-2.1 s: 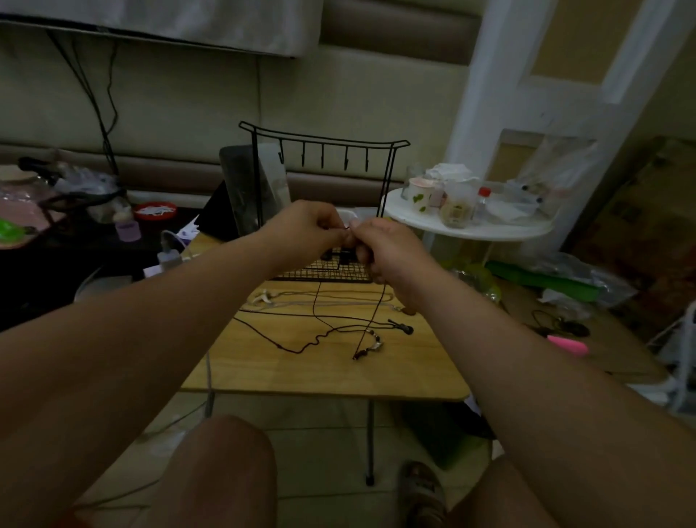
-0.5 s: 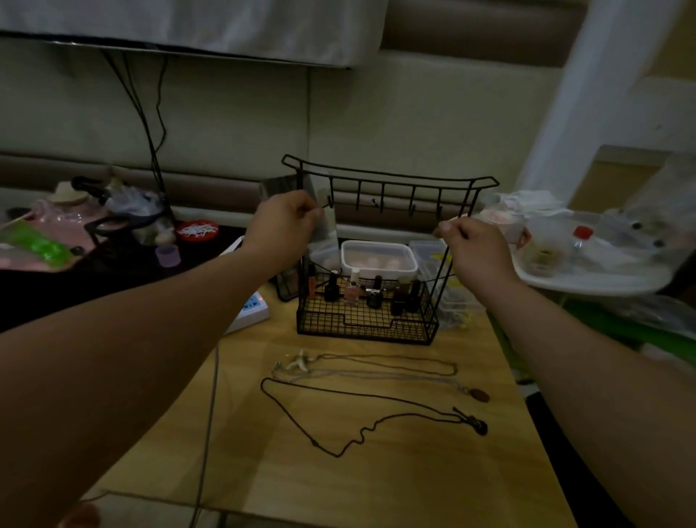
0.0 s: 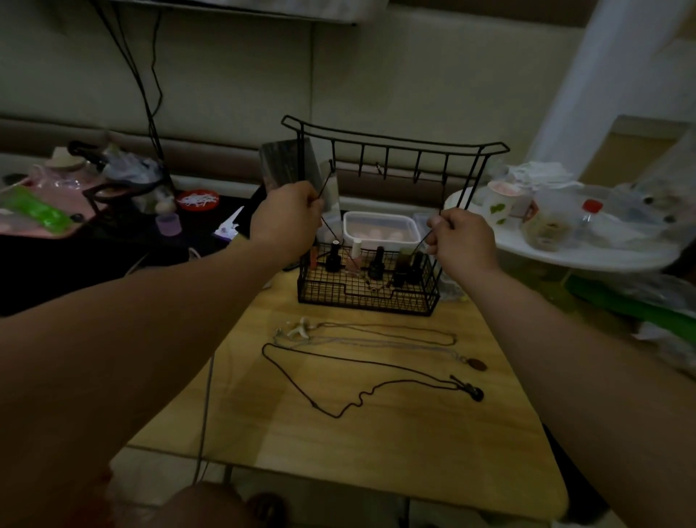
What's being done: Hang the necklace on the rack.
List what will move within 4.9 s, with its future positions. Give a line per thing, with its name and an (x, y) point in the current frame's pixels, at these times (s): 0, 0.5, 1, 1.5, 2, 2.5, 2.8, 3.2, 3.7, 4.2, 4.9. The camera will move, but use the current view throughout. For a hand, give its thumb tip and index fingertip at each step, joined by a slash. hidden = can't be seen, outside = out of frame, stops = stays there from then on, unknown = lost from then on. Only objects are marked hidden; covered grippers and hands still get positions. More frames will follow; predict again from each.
beaded cord necklace: (376, 282) (368, 290) (369, 298) stops
black cord necklace with dark pendant: (368, 378) (368, 378) (360, 386) (369, 374) (350, 383) (363, 374) (364, 374) (355, 376) (393, 379) (383, 330) (376, 240)
left hand: (319, 198)/(317, 207) (325, 227)/(319, 222) (350, 422)/(341, 407) (355, 386)/(347, 389) (331, 397)/(333, 387) (342, 407)/(334, 406) (343, 416)/(336, 403) (344, 352)/(343, 352) (397, 254)/(403, 265) (361, 196)/(362, 212) (343, 119)/(338, 130)
right hand: (437, 216)/(425, 223) (436, 241)/(429, 243) (380, 387)/(367, 377) (354, 410)/(353, 396) (339, 410)/(340, 400) (347, 422)/(347, 405) (347, 413)/(348, 400) (378, 345)/(375, 363) (386, 294)/(388, 291) (470, 193)/(448, 219) (477, 121)/(466, 156)

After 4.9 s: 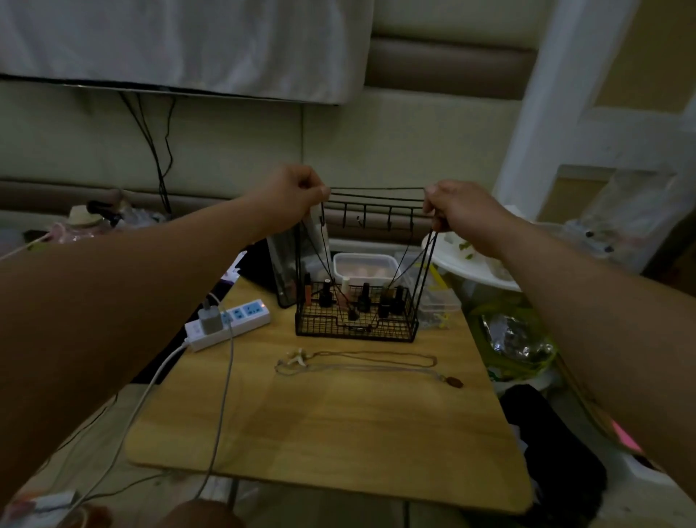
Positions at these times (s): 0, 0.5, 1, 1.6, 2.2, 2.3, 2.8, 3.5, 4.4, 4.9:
black cord necklace with dark pendant: (359, 278) (354, 296) (359, 293) (360, 299) (353, 318) stops
silver chain with oval pendant: (372, 369) (372, 369) (372, 369) (372, 369) (372, 369) (372, 369) (348, 368) (359, 364) (355, 341) (369, 331)
left hand: (329, 189)/(325, 197) (325, 209)/(323, 214) (316, 209)/(316, 212) (317, 223)/(316, 225) (311, 249)/(309, 245) (317, 281)/(315, 283) (322, 370)/(324, 360) (346, 354)/(344, 356) (361, 241)/(354, 249) (361, 211)/(360, 222)
right hand: (428, 187)/(423, 212) (421, 228)/(415, 245) (430, 217)/(419, 231) (426, 233)/(418, 250) (419, 266)/(420, 274) (408, 294)/(409, 302) (369, 374)/(367, 373) (357, 345)/(360, 353) (386, 236)/(375, 254) (380, 239)/(377, 249)

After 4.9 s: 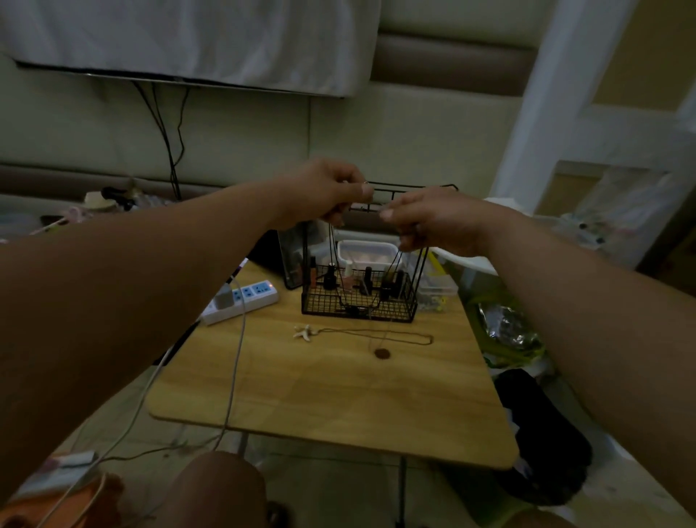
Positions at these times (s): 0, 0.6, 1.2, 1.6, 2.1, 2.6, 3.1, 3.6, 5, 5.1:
silver chain with oval pendant: (372, 299) (364, 265) (367, 269) (364, 275) (360, 291) hidden hidden hidden hidden hidden
starfish pendant necklace: (361, 335) (361, 335) (361, 335) (361, 335) (361, 335) (344, 335) (357, 337) (361, 315) (365, 291) (373, 286)
left hand: (367, 190)/(366, 201) (333, 176)/(330, 184) (331, 189)/(328, 194) (327, 193)/(323, 201) (322, 249)/(314, 248) (321, 334)/(318, 327) (358, 336)/(357, 334) (350, 279)/(351, 292) (357, 205)/(354, 215) (351, 203)/(348, 212)
right hand: (384, 216)/(380, 226) (418, 179)/(411, 191) (428, 192)/(425, 202) (426, 199)/(423, 210) (412, 264)/(416, 270) (359, 332)/(350, 319) (360, 319)/(362, 331) (389, 301)/(388, 316) (412, 213)/(414, 220) (414, 210)/(416, 217)

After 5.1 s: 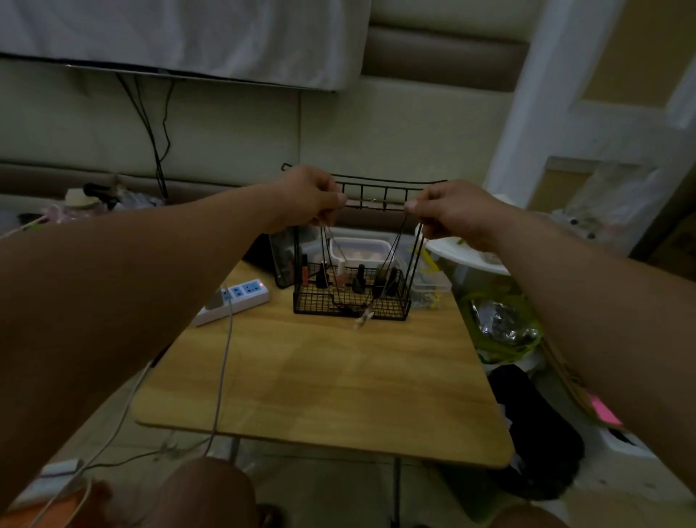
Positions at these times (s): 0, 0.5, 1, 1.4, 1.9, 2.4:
starfish pendant necklace: (367, 285) (360, 256) (363, 262) (360, 262) (360, 269) (353, 276)
left hand: (343, 199)/(340, 208) (324, 190)/(325, 191) (318, 186)/(319, 187) (314, 194)/(316, 195) (314, 204)/(315, 206) (317, 211)/(313, 212)
right hand: (407, 206)/(410, 214) (406, 193)/(406, 200) (410, 195)/(406, 199) (412, 201)/(407, 205) (407, 216)/(407, 218) (407, 220)/(407, 220)

